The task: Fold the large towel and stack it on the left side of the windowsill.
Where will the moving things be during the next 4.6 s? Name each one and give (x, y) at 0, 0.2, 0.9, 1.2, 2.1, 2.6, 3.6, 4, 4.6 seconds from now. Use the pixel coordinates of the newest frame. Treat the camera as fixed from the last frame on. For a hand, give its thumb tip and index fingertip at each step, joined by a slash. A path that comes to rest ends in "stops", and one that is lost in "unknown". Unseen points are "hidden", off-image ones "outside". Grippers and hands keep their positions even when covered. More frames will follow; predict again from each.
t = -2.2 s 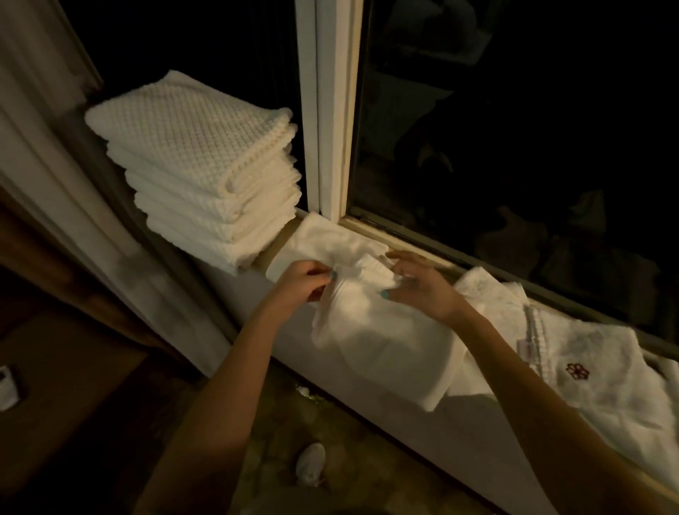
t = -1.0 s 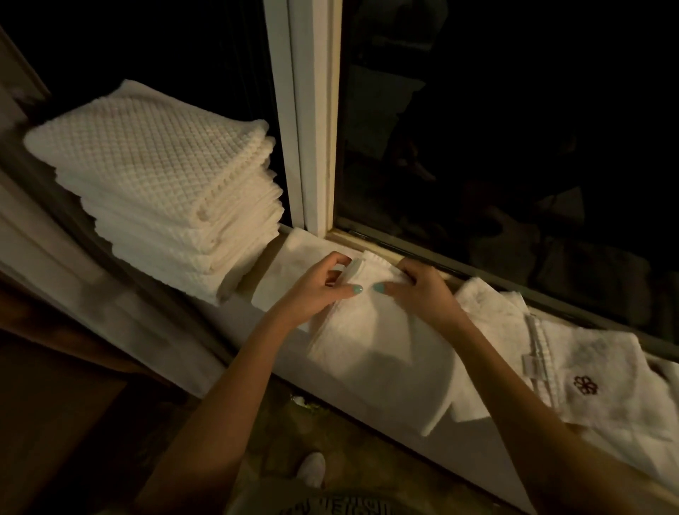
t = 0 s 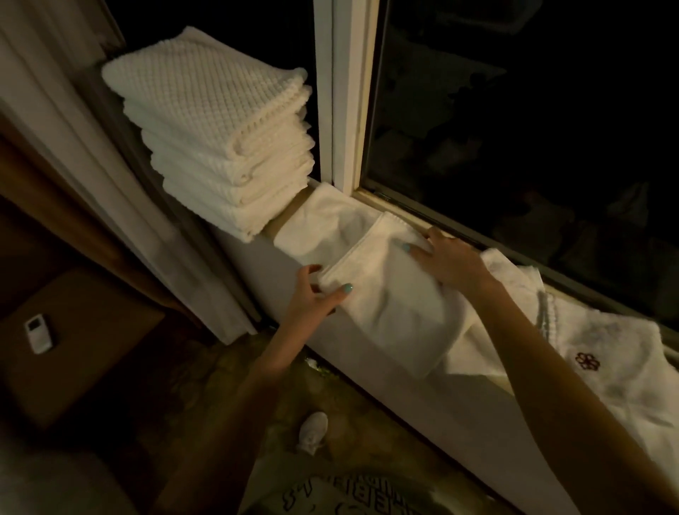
large plain white folded towel: (397, 293) (398, 291) (375, 308) (330, 258) (168, 27) (200, 73) (215, 87) (205, 76) (198, 83)
left hand: (350, 285)/(324, 267) (367, 311)/(325, 270) (345, 305)/(344, 265) (302, 250)/(308, 209) outside (186, 46)/(211, 25) (215, 66)/(243, 42) (206, 51)/(236, 40) (245, 76)/(276, 52)
right hand: (406, 242)/(423, 237) (413, 257)/(428, 239) (395, 297)/(401, 256) (376, 241)/(384, 213) (222, 39)/outside (235, 65)/(271, 54) (220, 61)/(250, 49) (220, 42)/(246, 55) (317, 129)/(346, 115)

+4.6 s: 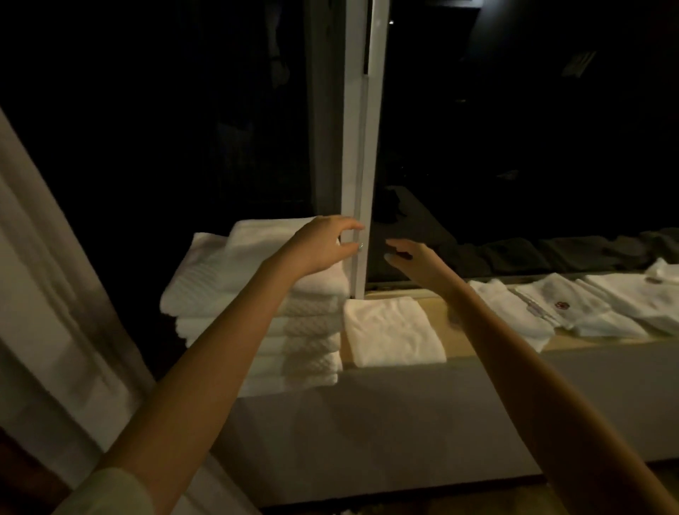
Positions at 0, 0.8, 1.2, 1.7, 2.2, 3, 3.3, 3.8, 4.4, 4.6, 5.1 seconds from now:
large plain white folded towel: (278, 255) (278, 255) (278, 255) (278, 255) (278, 255) (278, 255) (278, 255) (278, 255) (277, 292) (275, 275) (273, 271)
white folded hand towel: (393, 331) (393, 331) (392, 331) (407, 349) (433, 352) (368, 222) (291, 216) (285, 245) (276, 248) (274, 242) (273, 235)
left hand: (359, 241)/(363, 221) (389, 337)/(372, 318) (369, 325)/(350, 314) (376, 328)/(369, 338) (405, 330)/(395, 331) (325, 215)/(327, 178) (244, 204)/(247, 181) (246, 231)/(242, 202) (255, 292)/(249, 245) (256, 282)/(254, 236) (242, 271)/(248, 242)
right hand: (384, 256)/(387, 241) (438, 331)/(437, 312) (421, 326)/(428, 314) (432, 350)/(436, 323) (467, 352)/(465, 326) (400, 204)/(397, 181) (317, 203)/(322, 180) (313, 236)/(314, 221) (295, 304)/(295, 250) (296, 279)/(295, 235) (296, 275)/(292, 238)

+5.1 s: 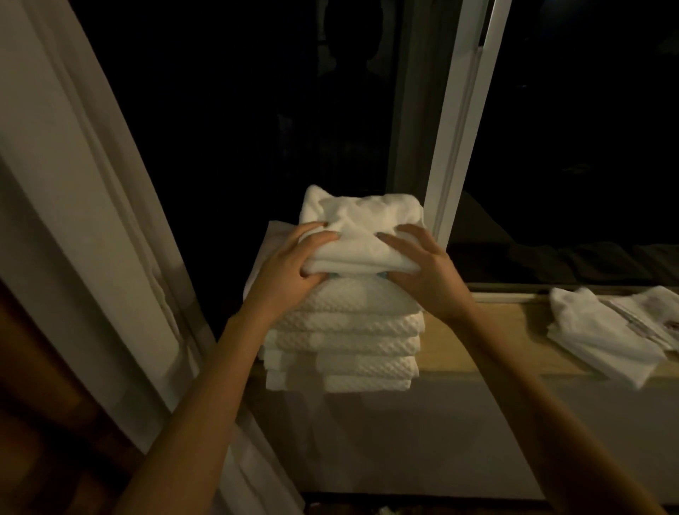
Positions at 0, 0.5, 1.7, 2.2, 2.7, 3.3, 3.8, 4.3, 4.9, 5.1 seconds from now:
left hand: (328, 263)/(335, 232) (350, 221)/(355, 208) (274, 312)/(262, 300) (265, 296)/(265, 288) (274, 321)/(264, 312) (276, 340)/(267, 335) (278, 356)/(260, 348) (284, 362)/(268, 357) (289, 350)/(271, 341) (287, 351)/(270, 339)
right hand: (383, 270)/(381, 230) (384, 225)/(377, 203) (409, 307)/(427, 288) (410, 298)/(419, 292) (395, 329)/(410, 312) (389, 349)/(405, 335) (395, 355)/(413, 344) (405, 356)/(408, 358) (403, 346)/(412, 337) (403, 346)/(413, 340)

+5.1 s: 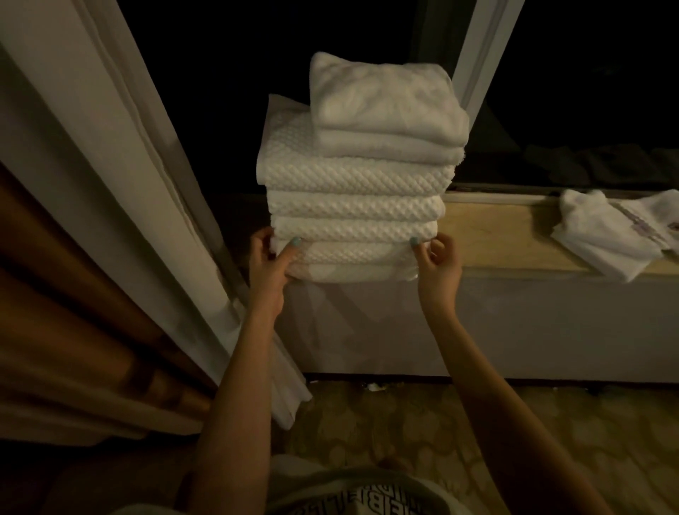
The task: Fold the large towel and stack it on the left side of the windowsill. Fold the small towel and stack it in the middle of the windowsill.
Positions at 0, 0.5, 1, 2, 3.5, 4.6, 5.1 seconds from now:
left hand: (296, 241)/(278, 229) (282, 227)/(273, 223) (292, 223)/(269, 203) (281, 174)/(257, 155) (443, 133)/(444, 117) (632, 246)/(630, 231) (630, 200)/(620, 190)
right hand: (416, 237)/(425, 232) (415, 233)/(414, 231) (417, 216)/(426, 204) (428, 185)/(448, 164) (487, 154)/(496, 133) outside outside

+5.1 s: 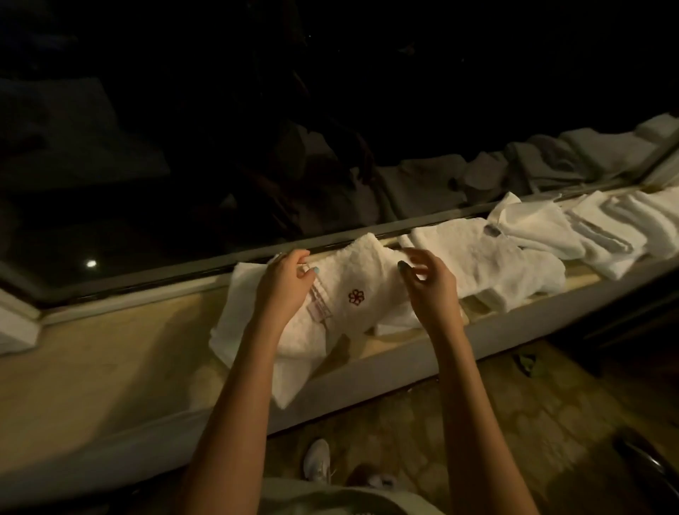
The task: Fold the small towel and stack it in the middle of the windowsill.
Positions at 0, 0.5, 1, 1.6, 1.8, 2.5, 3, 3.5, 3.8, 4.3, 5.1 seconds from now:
small white towel with red flower embroidery: (359, 287) (360, 293) (360, 294) (401, 279) (407, 281) (406, 279) (407, 275) (415, 273) (444, 223) (467, 251) (495, 241)
small white folded washcloth: (403, 319) (403, 319) (403, 319) (403, 319) (403, 319) (403, 319) (403, 319) (403, 319) (403, 319) (407, 261) (406, 270)
left hand: (311, 266)/(307, 249) (320, 272)/(314, 265) (335, 269)/(330, 263) (384, 229)/(380, 223) (368, 267)/(370, 263) (375, 258)/(372, 259) (378, 266)/(364, 263) (414, 282)/(404, 258) (437, 232)/(425, 205) (418, 260)/(424, 259) (394, 246)/(394, 251)
right hand: (401, 260)/(404, 245) (362, 248)/(358, 234) (373, 242)/(374, 242) (418, 251)/(410, 244) (430, 251)/(431, 256) (416, 237)/(414, 229) (428, 266)/(417, 241) (436, 264)/(426, 243) (470, 216)/(463, 192) (497, 234)/(490, 211) (532, 220)/(526, 206)

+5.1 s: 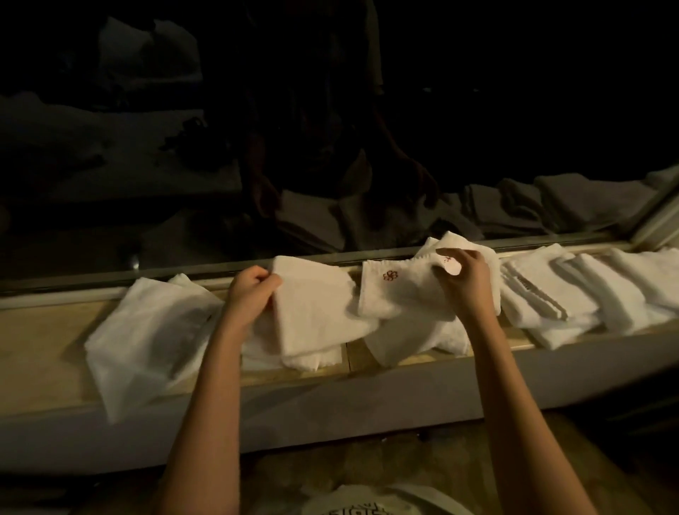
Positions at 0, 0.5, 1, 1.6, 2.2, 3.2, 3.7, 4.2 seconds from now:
small white folded washcloth: (320, 306) (305, 315) (300, 313) (292, 291) (278, 320) (278, 327) (281, 316) (284, 316)
left hand: (279, 279)/(280, 284) (268, 280)/(266, 276) (254, 283)/(252, 279) (266, 287)/(262, 256) (257, 306)/(260, 285) (268, 325)/(265, 291) (264, 312)/(259, 283) (347, 293)/(346, 277)
right hand: (438, 268)/(436, 252) (335, 278)/(331, 261) (335, 280)/(334, 279) (325, 280)/(317, 253) (308, 320)/(314, 297) (315, 316)/(315, 295) (307, 309)/(313, 284) (423, 279)/(440, 252)

